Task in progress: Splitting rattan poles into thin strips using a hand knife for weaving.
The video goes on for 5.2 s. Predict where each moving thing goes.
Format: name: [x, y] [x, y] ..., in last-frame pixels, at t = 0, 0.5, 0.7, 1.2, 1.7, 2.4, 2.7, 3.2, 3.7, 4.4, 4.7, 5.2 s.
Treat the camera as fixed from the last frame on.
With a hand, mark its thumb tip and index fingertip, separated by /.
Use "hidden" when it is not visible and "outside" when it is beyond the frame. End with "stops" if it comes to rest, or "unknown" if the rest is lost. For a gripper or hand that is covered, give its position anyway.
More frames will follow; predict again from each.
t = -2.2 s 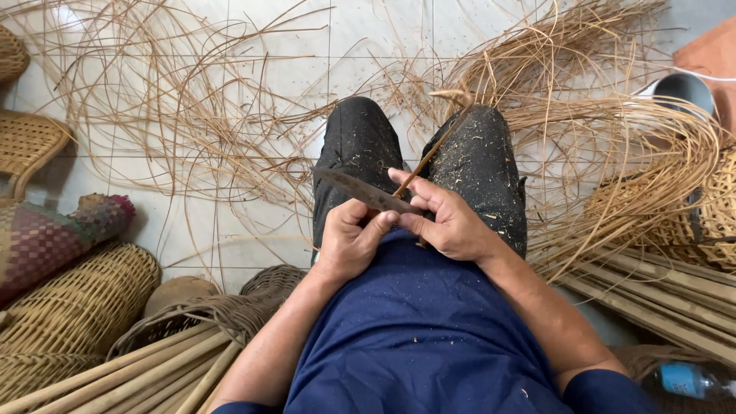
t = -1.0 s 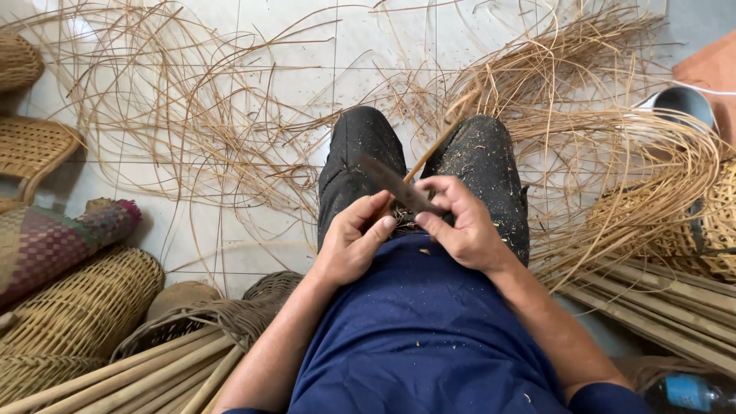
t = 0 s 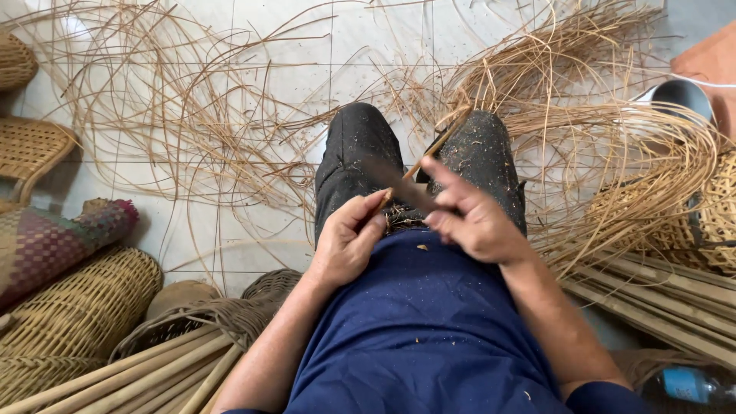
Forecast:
dark-bladed hand knife: [412, 195] [389, 200] [460, 159] [388, 208] [388, 212] [398, 196] [411, 191] [461, 157] [477, 148] [426, 166] [392, 205] [391, 201]
long thin rattan strip: [416, 168] [425, 176] [418, 185] [417, 176] [422, 184] [419, 177] [418, 179] [420, 186] [417, 180] [420, 188] [424, 180] [417, 177]
left hand: [384, 221]/[390, 200] [394, 223]/[398, 221] [384, 219]/[395, 206] [385, 214]/[395, 217] [396, 223]/[400, 225] [390, 213]/[391, 209] [389, 214]/[389, 209] [384, 228]/[385, 223] [374, 232]/[381, 230] [390, 220]/[397, 223] [398, 216]/[394, 220] [392, 224]/[386, 225]
right hand: [426, 217]/[425, 154] [413, 224]/[401, 193] [453, 183]/[449, 147] [415, 231]/[396, 186] [414, 234]/[395, 200] [419, 215]/[398, 182] [425, 210]/[405, 177] [466, 169]/[443, 148] [475, 167]/[454, 134] [444, 195]/[428, 161] [415, 226]/[395, 192] [413, 222]/[397, 184]

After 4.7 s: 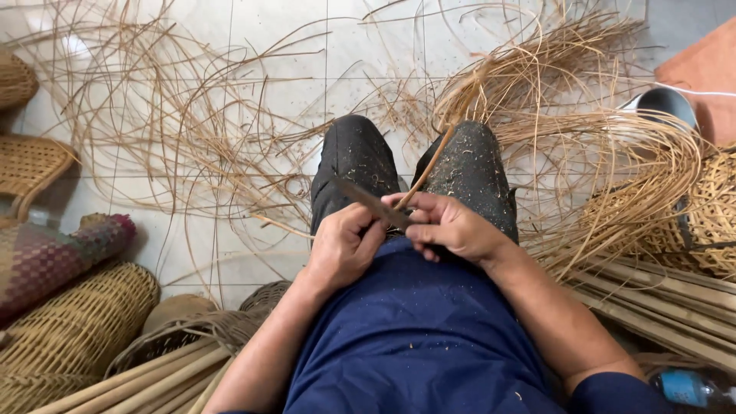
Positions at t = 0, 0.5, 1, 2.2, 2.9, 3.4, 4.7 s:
dark-bladed hand knife: [385, 212] [384, 207] [377, 212] [384, 200] [381, 205] [380, 204] [424, 175]
long thin rattan strip: [416, 186] [409, 183] [406, 186] [407, 183] [398, 182] [409, 181] [413, 187]
left hand: [391, 222]/[388, 226] [385, 230]/[380, 230] [395, 227]/[397, 225] [382, 219]/[376, 221] [379, 219]/[385, 221] [385, 223]/[388, 226] [390, 218]/[391, 211]
right hand: [409, 232]/[389, 199] [407, 227]/[390, 190] [399, 232]/[386, 191] [398, 221]/[393, 185] [404, 224]/[408, 164] [403, 222]/[387, 189] [446, 197]/[426, 166]

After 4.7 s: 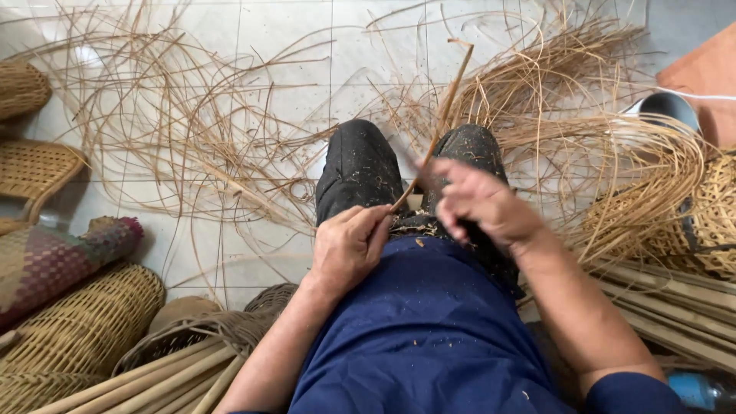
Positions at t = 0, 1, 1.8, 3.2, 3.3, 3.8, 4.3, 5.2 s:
dark-bladed hand knife: [422, 175] [408, 177] [385, 213] [380, 205] [382, 203] [378, 216] [438, 144] [384, 203]
left hand: [389, 218]/[390, 210] [386, 222]/[389, 216] [385, 229]/[397, 228] [394, 224]/[394, 233] [395, 224]/[396, 228] [387, 226]/[384, 229] [382, 227]/[385, 222] [391, 223]/[399, 227]
right hand: [445, 196]/[424, 166] [430, 199]/[412, 174] [413, 236]/[391, 199] [404, 227]/[386, 196] [406, 227]/[389, 195] [407, 235]/[386, 203] [453, 181]/[440, 148] [410, 224]/[395, 191]

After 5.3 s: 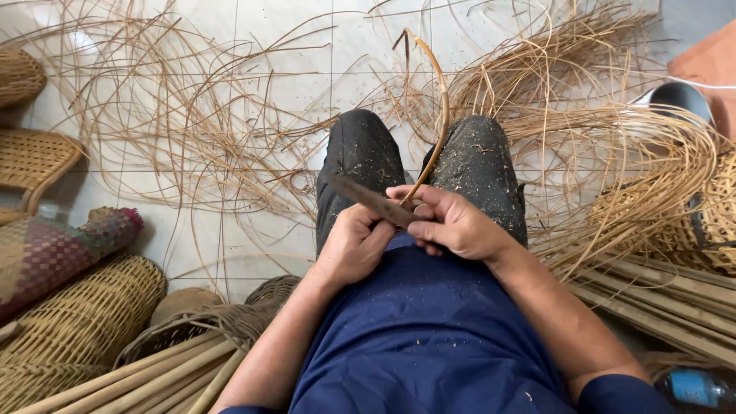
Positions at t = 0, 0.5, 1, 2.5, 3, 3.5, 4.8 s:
dark-bladed hand knife: [383, 208] [384, 204] [376, 200] [379, 204] [386, 194] [379, 224] [382, 201]
long thin rattan strip: [424, 176] [421, 172] [412, 170] [410, 168] [420, 171] [413, 179] [420, 173]
left hand: [394, 221]/[402, 233] [402, 219]/[409, 223] [398, 217]/[395, 214] [390, 219]/[399, 212] [391, 220]/[399, 223] [389, 221]/[398, 213] [387, 219]/[395, 226]
right hand: [412, 227]/[391, 192] [414, 226]/[397, 179] [403, 224]/[393, 176] [407, 226]/[410, 182] [416, 220]/[405, 193] [412, 242]/[390, 198] [399, 220]/[405, 193]

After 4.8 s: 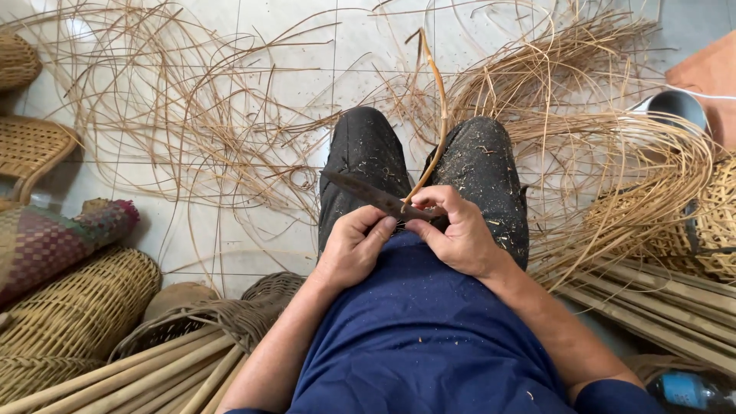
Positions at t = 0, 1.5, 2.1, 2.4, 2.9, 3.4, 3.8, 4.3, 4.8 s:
dark-bladed hand knife: [386, 202] [461, 164] [463, 136] [447, 149] [441, 157] [393, 197] [442, 151] [442, 169] [451, 150]
long thin rattan strip: [425, 176] [432, 187] [429, 191] [423, 188] [424, 198] [427, 172] [429, 186] stops
left hand: [390, 221]/[399, 228] [387, 228]/[396, 236] [381, 231]/[391, 239] [381, 228]/[391, 236] [379, 238]/[387, 247] [417, 216]/[421, 221] [394, 225]/[403, 218] [389, 222]/[392, 219] [389, 223]/[394, 216]
right hand: [402, 222]/[409, 195] [464, 193]/[447, 148] [480, 177]/[469, 143] [463, 178]/[452, 141] [455, 193]/[446, 157] [415, 220]/[404, 185] [454, 189]/[444, 155] [451, 194]/[440, 158] [457, 183]/[443, 142]

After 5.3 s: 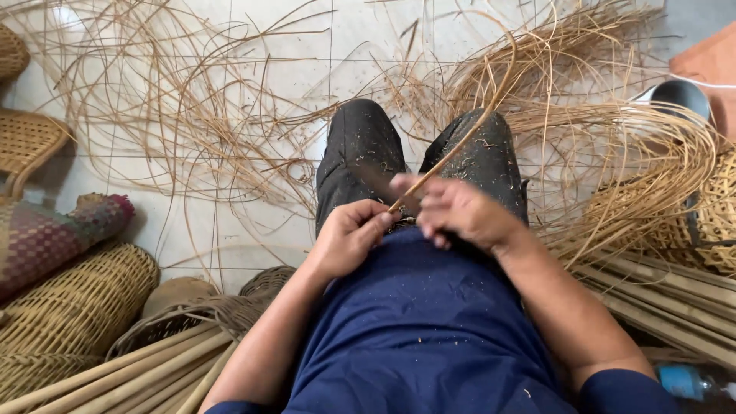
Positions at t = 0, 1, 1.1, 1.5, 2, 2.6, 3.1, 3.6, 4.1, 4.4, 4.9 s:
dark-bladed hand knife: [397, 195] [463, 129] [488, 107] [412, 182] [411, 178] [412, 175] [388, 191] [382, 194] [380, 205] [387, 193] [385, 195]
long thin rattan strip: [434, 171] [425, 178] [426, 174] [438, 164] [449, 157] [453, 150] [447, 149] [442, 144] [445, 149] stops
left hand: [391, 218]/[395, 222] [375, 229]/[383, 235] [371, 232]/[378, 237] [388, 220]/[397, 220] [386, 222]/[397, 229] [387, 222]/[400, 228] [410, 206]/[413, 212] [401, 208]/[404, 217] [412, 222]/[421, 219] [401, 211]/[404, 215] [406, 214]/[406, 219]
right hand: [422, 217]/[399, 179] [474, 165]/[461, 128] [492, 148]/[481, 114] [430, 200]/[414, 172] [431, 197]/[414, 160] [429, 198]/[417, 159] [414, 211]/[398, 174] [410, 216]/[399, 175] [408, 223]/[395, 172] [410, 214]/[404, 163] [410, 218]/[396, 172]

